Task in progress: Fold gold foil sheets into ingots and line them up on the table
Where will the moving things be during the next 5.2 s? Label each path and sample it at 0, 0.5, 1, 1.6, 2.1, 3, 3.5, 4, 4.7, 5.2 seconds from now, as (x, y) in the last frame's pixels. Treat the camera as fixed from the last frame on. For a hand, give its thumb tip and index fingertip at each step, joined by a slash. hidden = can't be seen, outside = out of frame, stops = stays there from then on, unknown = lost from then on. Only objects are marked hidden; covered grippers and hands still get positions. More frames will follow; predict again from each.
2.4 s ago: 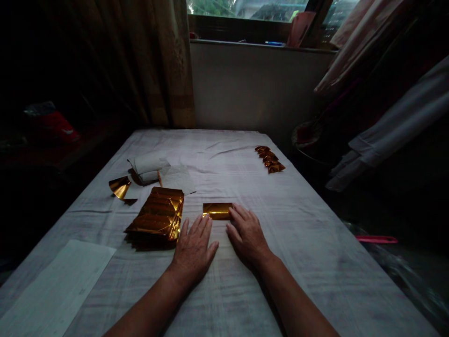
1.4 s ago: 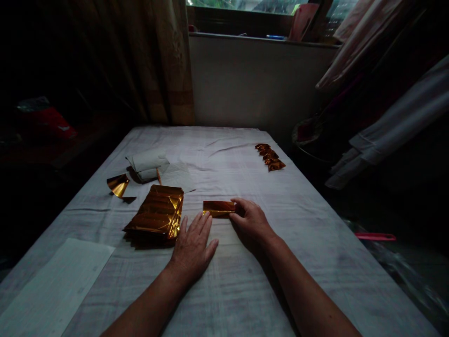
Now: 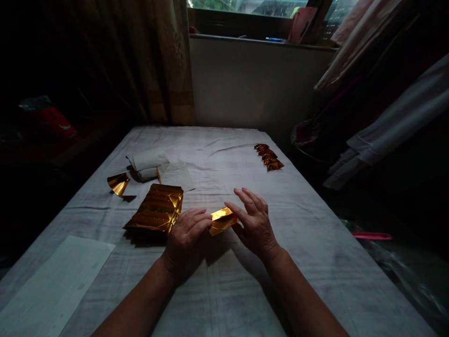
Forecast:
left hand: (206, 227)/(213, 224) (209, 239)/(214, 239) (209, 230)/(207, 232) (218, 239)/(222, 231) (217, 241)/(222, 230) (217, 247)/(221, 233) (206, 246)/(209, 237) (206, 237)/(204, 220) (207, 237)/(208, 228) (207, 237)/(209, 228)
right hand: (231, 216)/(225, 204) (229, 233)/(225, 236) (231, 224)/(228, 221) (229, 222)/(228, 217) (226, 226)/(227, 213) (239, 222)/(235, 211) (237, 222)/(234, 213) (234, 225)/(234, 209) (235, 227)/(234, 208) (233, 226)/(230, 223)

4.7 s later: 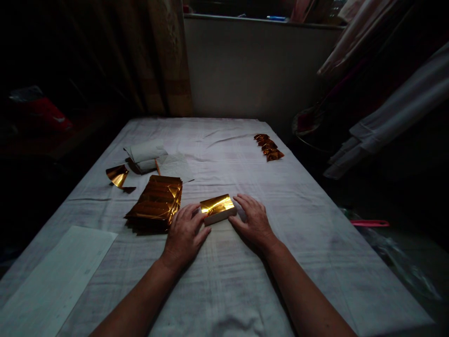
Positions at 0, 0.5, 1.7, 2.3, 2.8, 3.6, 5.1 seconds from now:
left hand: (206, 226)/(206, 217) (206, 226)/(208, 217) (200, 213)/(197, 201) (219, 238)/(219, 216) (216, 234)/(217, 215) (216, 235)/(217, 216) (221, 239)/(221, 219)
right hand: (233, 216)/(232, 198) (232, 215)/(228, 212) (233, 207)/(234, 193) (231, 221)/(230, 198) (245, 226)/(229, 204) (229, 227)/(225, 210) (227, 211)/(224, 213)

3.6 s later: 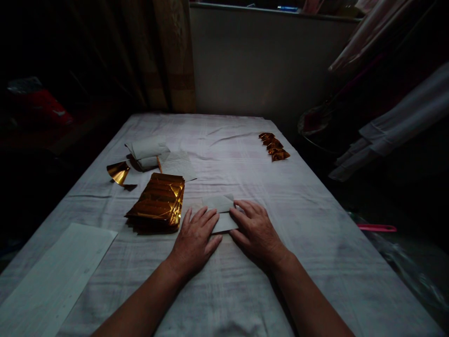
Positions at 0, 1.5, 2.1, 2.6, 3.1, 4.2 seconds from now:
left hand: (218, 236)/(220, 217) (224, 241)/(225, 221) (223, 240)/(223, 220) (224, 240)/(221, 218) (223, 240)/(221, 218) (234, 234)/(231, 215)
right hand: (233, 229)/(229, 211) (231, 212)/(227, 214) (232, 211)/(228, 210) (234, 212)/(231, 200) (232, 215)/(225, 204) (231, 231)/(229, 209)

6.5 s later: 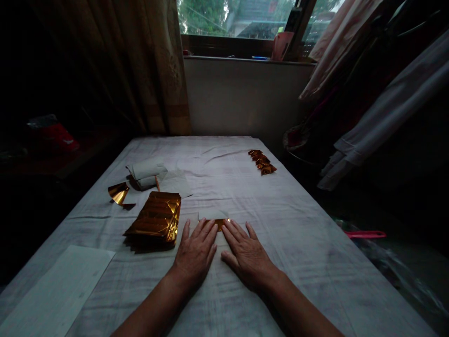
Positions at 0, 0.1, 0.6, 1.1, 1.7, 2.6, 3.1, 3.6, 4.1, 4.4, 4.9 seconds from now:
gold foil sheet with white backing: (216, 221) (216, 220) (214, 224) (217, 207) (213, 201) (211, 203) (212, 200) stops
left hand: (215, 243)/(219, 226) (219, 245)/(221, 227) (206, 256)/(207, 231) (217, 233)/(213, 217) (209, 218)/(211, 207) (205, 213)/(209, 204) (206, 213)/(208, 204) (206, 213)/(209, 208) stops
right hand: (221, 253)/(220, 227) (221, 253)/(220, 227) (223, 252)/(221, 227) (226, 219)/(227, 206) (214, 210)/(212, 207) (215, 212)/(211, 203) (217, 206)/(215, 208) stops

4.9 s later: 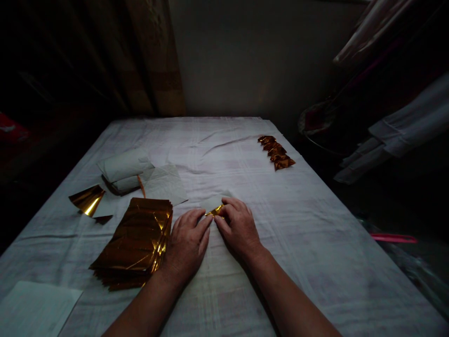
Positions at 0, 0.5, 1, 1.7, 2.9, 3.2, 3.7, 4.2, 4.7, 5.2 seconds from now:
right hand: (218, 217)/(218, 217) (221, 216)/(214, 216) (220, 221)/(209, 215) (224, 224)/(215, 221) (226, 224)/(217, 223) (225, 223)/(217, 224) (225, 222)/(217, 223) (225, 223)/(217, 223) (225, 223)/(217, 222) (237, 210)/(231, 198)

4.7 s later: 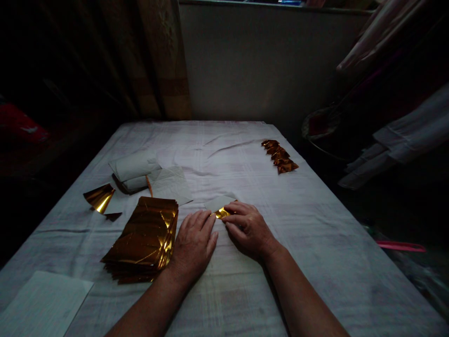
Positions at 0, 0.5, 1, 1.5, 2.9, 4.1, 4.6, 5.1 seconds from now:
gold foil sheet with white backing: (220, 210) (223, 209) (220, 212) (219, 218) stops
left hand: (214, 231)/(217, 217) (214, 231)/(216, 217) (216, 233)/(217, 217) (211, 225)/(213, 221) (215, 234)/(221, 224) (218, 234)/(224, 230) stops
right hand: (229, 222)/(221, 222) (240, 211)/(235, 199) (243, 221)/(228, 206) (235, 224)/(226, 209) (223, 217)/(226, 219) (225, 215)/(226, 215) (223, 216)/(225, 211) (237, 208)/(228, 202)

